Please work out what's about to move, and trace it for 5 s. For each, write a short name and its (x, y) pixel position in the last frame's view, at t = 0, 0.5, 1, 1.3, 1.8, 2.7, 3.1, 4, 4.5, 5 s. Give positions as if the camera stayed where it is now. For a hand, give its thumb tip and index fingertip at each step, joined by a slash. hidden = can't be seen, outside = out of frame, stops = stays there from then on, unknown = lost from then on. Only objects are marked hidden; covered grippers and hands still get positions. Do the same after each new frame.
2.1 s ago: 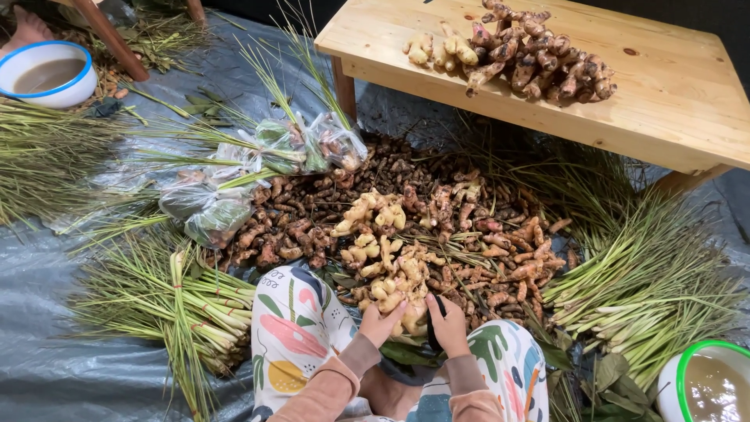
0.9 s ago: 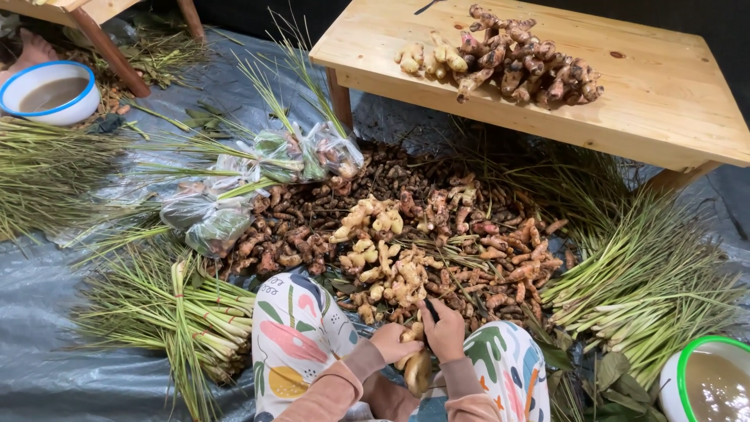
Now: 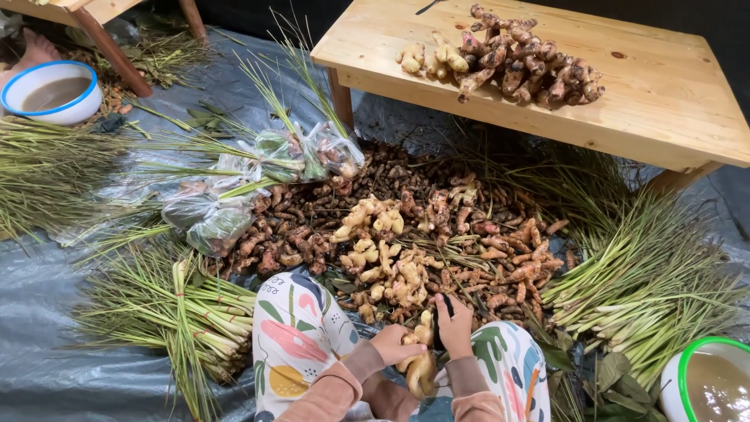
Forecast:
large pale ginger root: (418, 355) (420, 358) (420, 358) (417, 353) (413, 347) (400, 309) (428, 310) (440, 50) (428, 57) (436, 49)
black scrubbing cloth: (442, 318) (440, 331) (441, 318) (438, 320) (438, 317) (437, 332) (458, 336) (460, 92) (454, 90) (465, 185)
left hand: (421, 349)/(408, 352) (421, 345)/(420, 344) (422, 345)/(419, 346) (418, 339)/(415, 340) (411, 333)/(411, 332) (395, 330)/(392, 317) (358, 288)/(359, 274) (379, 299)/(384, 296) (375, 296)/(379, 293) (367, 272)/(371, 269)
right hand: (438, 297)/(433, 302) (440, 295)/(419, 300) (440, 298)/(426, 305) (443, 296)/(429, 300) (434, 303)/(431, 302) (424, 321)/(424, 329) (453, 326)/(444, 335) (464, 67)/(465, 77) (452, 57)/(458, 81) (455, 175)/(466, 190)

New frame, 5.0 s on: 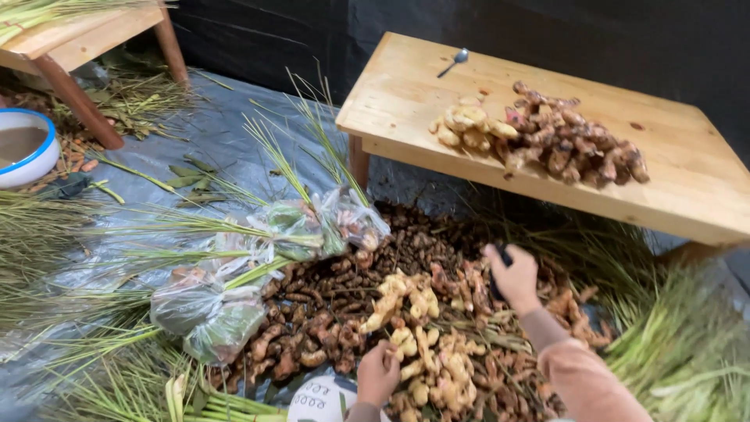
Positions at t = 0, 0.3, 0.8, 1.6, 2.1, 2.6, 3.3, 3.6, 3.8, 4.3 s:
black scrubbing cloth: (500, 263) (493, 404) (488, 393) (475, 381) (478, 383) (483, 391) (488, 385) (485, 413) (465, 402) (477, 404)
branched pale ginger root: (386, 301) (386, 301) (386, 301) (386, 301) (386, 301) (387, 295) (392, 329) (455, 391) (464, 407) (462, 413)
left hand: (391, 360)/(395, 354) (389, 361)/(394, 357) (402, 383)/(398, 378) (460, 400)/(441, 366) (469, 391)/(440, 364) (378, 306)/(357, 288) (377, 327)/(364, 318) (431, 380)/(431, 372) (462, 394)/(446, 381) (445, 401)/(445, 392)
right hand: (490, 251)/(501, 267) (480, 382)/(479, 388) (489, 376)/(490, 374) (479, 364)/(479, 361) (481, 367)/(481, 365) (489, 378)/(483, 371) (500, 370)/(492, 364) (478, 407)/(483, 391) (462, 402)/(458, 374) (477, 397)/(475, 381)

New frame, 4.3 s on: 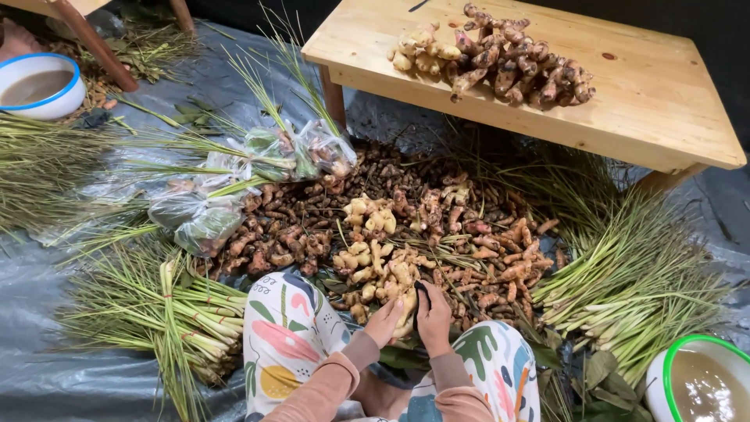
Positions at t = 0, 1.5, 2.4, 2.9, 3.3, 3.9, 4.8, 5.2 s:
black scrubbing cloth: (421, 300) (416, 308) (435, 316) (441, 301) (445, 300) (421, 308) (421, 311) (441, 306)
branched pale ginger root: (403, 302) (396, 302) (417, 321) (421, 329) (419, 332) (412, 336) (401, 321) (420, 331)
left hand: (398, 303)/(404, 301) (400, 308)/(403, 308) (415, 323)/(420, 320) (413, 318)/(424, 326) (410, 321)/(425, 334) (411, 320)/(417, 338) (410, 332)/(407, 327) (424, 344)/(420, 334)
right hand: (421, 294)/(421, 282) (410, 305)/(409, 297) (445, 297)/(439, 296) (432, 292)/(431, 293) (455, 290)/(443, 297) (427, 294)/(422, 300) (412, 310)/(414, 291) (435, 301)/(435, 297)

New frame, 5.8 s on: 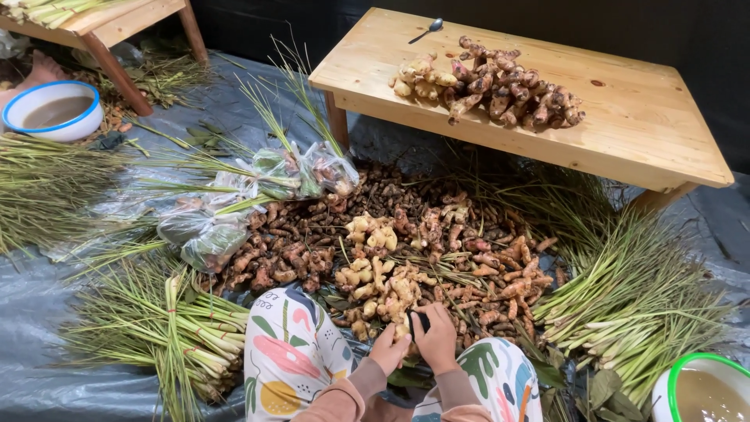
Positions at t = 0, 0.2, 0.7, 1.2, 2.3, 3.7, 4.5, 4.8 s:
black scrubbing cloth: (418, 324) (411, 326) (409, 333) (391, 352) (437, 326) hidden (385, 328) (395, 340)
branched pale ginger root: (401, 329) (393, 318) (395, 314) (381, 311) (412, 350) (391, 356) (378, 332) (371, 319)
left hand: (407, 337)/(406, 336) (398, 328)/(397, 324) (378, 316)/(394, 323) (354, 311)/(378, 309) (402, 321)/(422, 347) (391, 320)/(407, 343) (362, 312)/(382, 318) (354, 302)/(366, 306)
right hand: (414, 317)/(417, 313) (406, 321)/(409, 318) (401, 329)/(401, 326) (382, 348)/(382, 347) (435, 312)/(435, 311) (391, 324)/(385, 308) (382, 331)/(377, 319) (388, 335)/(387, 335)

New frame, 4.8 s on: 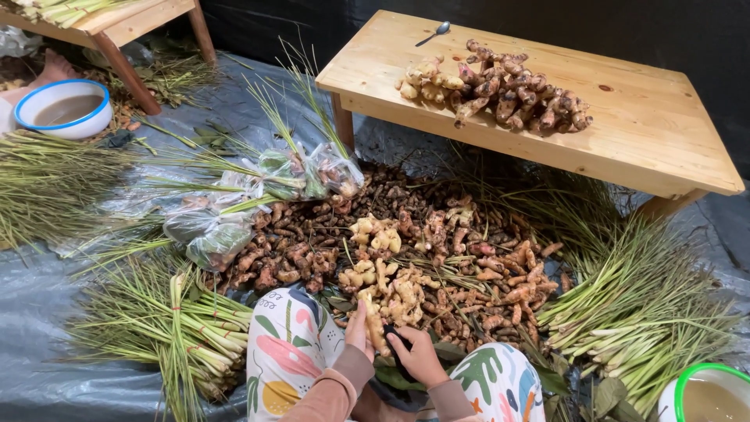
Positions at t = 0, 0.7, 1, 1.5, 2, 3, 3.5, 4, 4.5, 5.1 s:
black scrubbing cloth: (398, 343) (390, 327) (403, 324) (403, 322) (429, 315) (391, 328) (395, 339) (402, 332) (401, 329) (412, 325)
branched pale ginger root: (374, 322) (379, 317) (392, 334) (394, 336) (409, 345) (382, 340) (384, 313) (384, 316) (379, 309) (396, 348)
left hand: (358, 304)/(369, 308) (372, 322)/(379, 318) (380, 323)/(389, 319) (393, 327)/(398, 321) (401, 332)/(407, 323) (385, 335)/(386, 323) (372, 320)/(377, 315) (367, 317)/(376, 311) (390, 310)/(397, 306) (393, 314)/(403, 349)
right hand: (391, 338)/(390, 338) (389, 337)/(388, 308) (403, 325)/(400, 309) (402, 325)/(401, 304) (432, 312)/(431, 304) (395, 337)/(389, 327) (397, 340)/(391, 332) (390, 340)/(394, 328) (391, 330)/(395, 310) (406, 326)/(410, 300)

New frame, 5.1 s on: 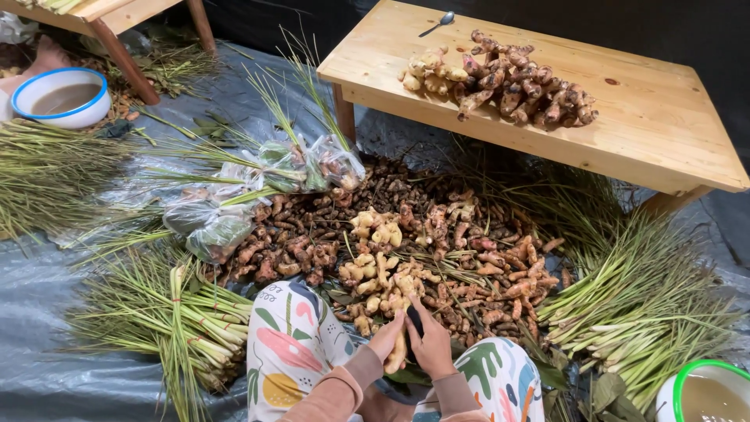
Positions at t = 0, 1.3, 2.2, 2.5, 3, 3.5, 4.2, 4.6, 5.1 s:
black scrubbing cloth: (414, 321) (434, 327) (398, 307) (420, 312) (416, 336) (420, 321) (424, 313) (401, 311) (399, 327)
branched pale ginger root: (397, 343) (413, 329) (384, 302) (394, 302) (403, 305) (400, 296) (406, 341) (394, 342) (387, 326)
left hand: (394, 310)/(404, 345) (415, 326)/(413, 331) (382, 311)/(389, 313) (377, 304)/(387, 300) (392, 310)/(397, 301) (388, 304)/(391, 290) (416, 322)/(422, 336) (384, 308)/(396, 336) (377, 307)/(395, 309)
right hand: (407, 322)/(411, 296) (435, 308)/(429, 314) (400, 322)/(393, 302) (423, 314)/(422, 299) (393, 334)/(408, 329) (404, 323)/(415, 314) (419, 312)/(424, 303) (398, 320)/(400, 306) (398, 330)/(397, 326)

